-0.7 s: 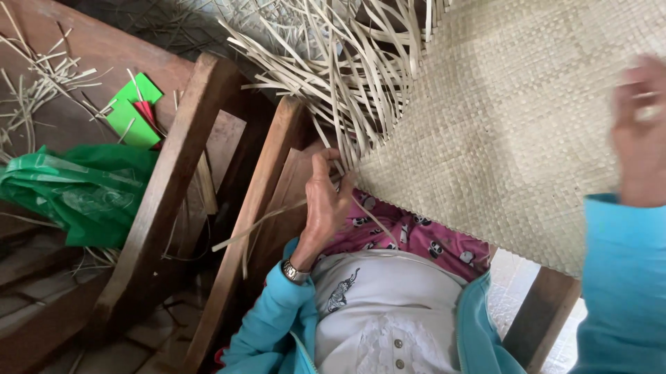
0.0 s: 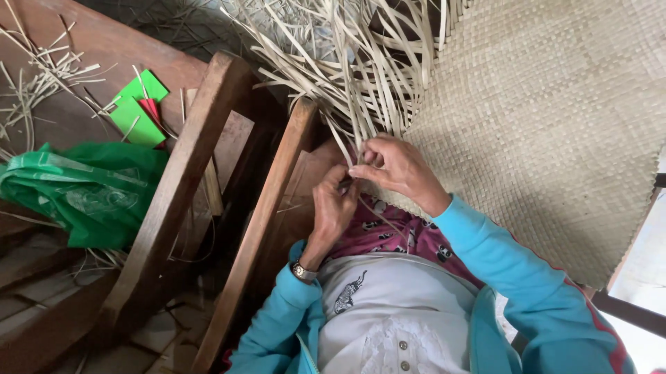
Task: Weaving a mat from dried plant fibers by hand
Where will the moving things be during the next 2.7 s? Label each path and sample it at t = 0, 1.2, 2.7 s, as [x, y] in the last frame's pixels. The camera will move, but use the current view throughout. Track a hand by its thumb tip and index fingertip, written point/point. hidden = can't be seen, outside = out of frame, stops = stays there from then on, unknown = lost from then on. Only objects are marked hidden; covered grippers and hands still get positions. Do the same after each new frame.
left hand: [358, 180]/[359, 178] [360, 192]/[359, 195] [370, 187]/[361, 183]
right hand: [351, 169]/[354, 149] [377, 199]/[372, 193] [374, 193]/[371, 172]

